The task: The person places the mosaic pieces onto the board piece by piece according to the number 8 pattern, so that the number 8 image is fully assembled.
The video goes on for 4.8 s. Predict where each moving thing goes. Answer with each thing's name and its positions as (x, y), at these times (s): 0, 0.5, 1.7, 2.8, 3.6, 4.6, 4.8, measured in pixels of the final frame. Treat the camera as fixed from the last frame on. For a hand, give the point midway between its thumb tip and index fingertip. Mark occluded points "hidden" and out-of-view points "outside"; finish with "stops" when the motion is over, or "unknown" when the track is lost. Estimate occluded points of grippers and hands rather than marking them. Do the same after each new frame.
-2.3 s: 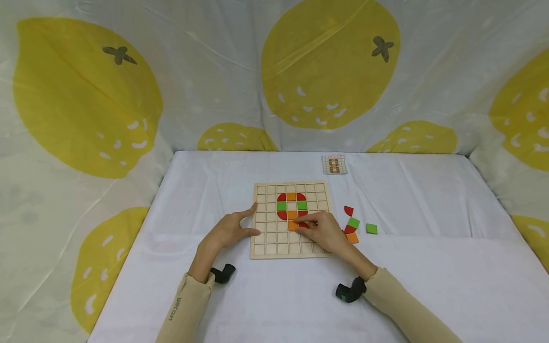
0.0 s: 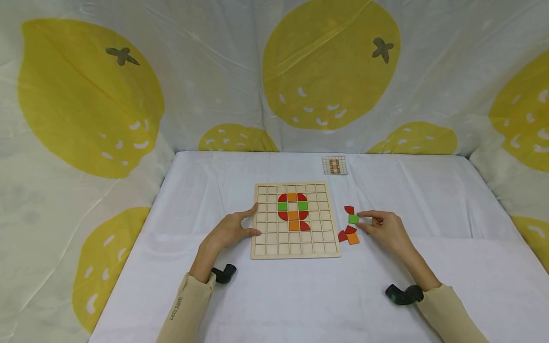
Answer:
green square tile: (353, 219) (351, 219) (313, 235) (306, 236) stops
right hand: (353, 221) (351, 221) (310, 236) (302, 238) (331, 234) (347, 233) (346, 233)

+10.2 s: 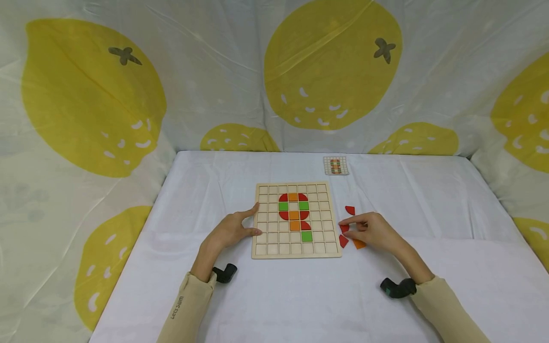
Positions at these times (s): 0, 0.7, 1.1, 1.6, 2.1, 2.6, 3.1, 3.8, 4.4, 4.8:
red quarter-circle tile: (344, 228) (346, 225) (347, 228) (348, 228) (336, 232) (312, 246) (308, 247) stops
right hand: (337, 232) (340, 229) (343, 233) (343, 232) (330, 237) (305, 250) (302, 251) (302, 250) (306, 248) (328, 239)

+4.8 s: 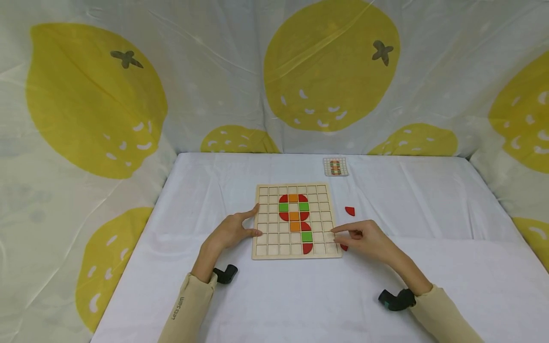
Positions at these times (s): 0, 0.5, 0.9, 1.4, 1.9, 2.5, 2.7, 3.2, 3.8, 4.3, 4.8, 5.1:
orange square tile: (359, 244) (359, 244) (359, 243) (356, 239) (341, 234) (300, 248) stops
right hand: (328, 240) (347, 236) (354, 243) (354, 242) (338, 239) (296, 252) (294, 252) (293, 252) (291, 251) (293, 249) (328, 240) (347, 235)

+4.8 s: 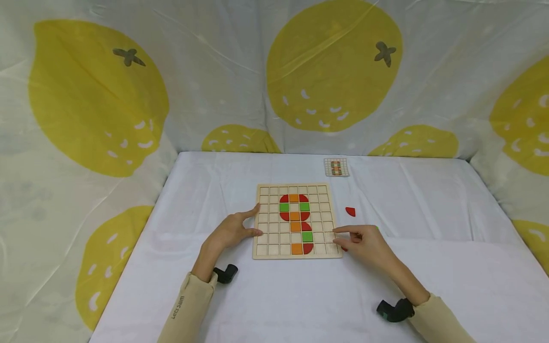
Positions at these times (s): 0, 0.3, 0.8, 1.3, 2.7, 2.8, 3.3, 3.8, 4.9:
red quarter-circle tile: (351, 212) (351, 212) (351, 212) (351, 212) (350, 212) (350, 213) (350, 218) (351, 219) (295, 224)
right hand: (328, 240) (348, 235) (370, 233) (370, 233) (349, 215) (349, 218) (346, 219) (349, 221) (290, 227)

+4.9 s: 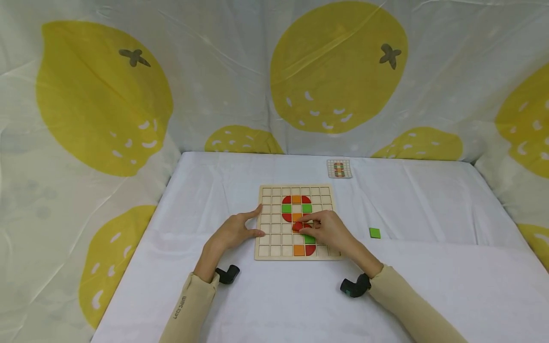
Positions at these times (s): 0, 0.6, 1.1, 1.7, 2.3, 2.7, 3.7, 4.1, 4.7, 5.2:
right hand: (293, 229) (284, 228) (283, 229) (283, 229) (288, 227) (311, 225) (363, 232) (372, 235) (368, 235) (364, 237)

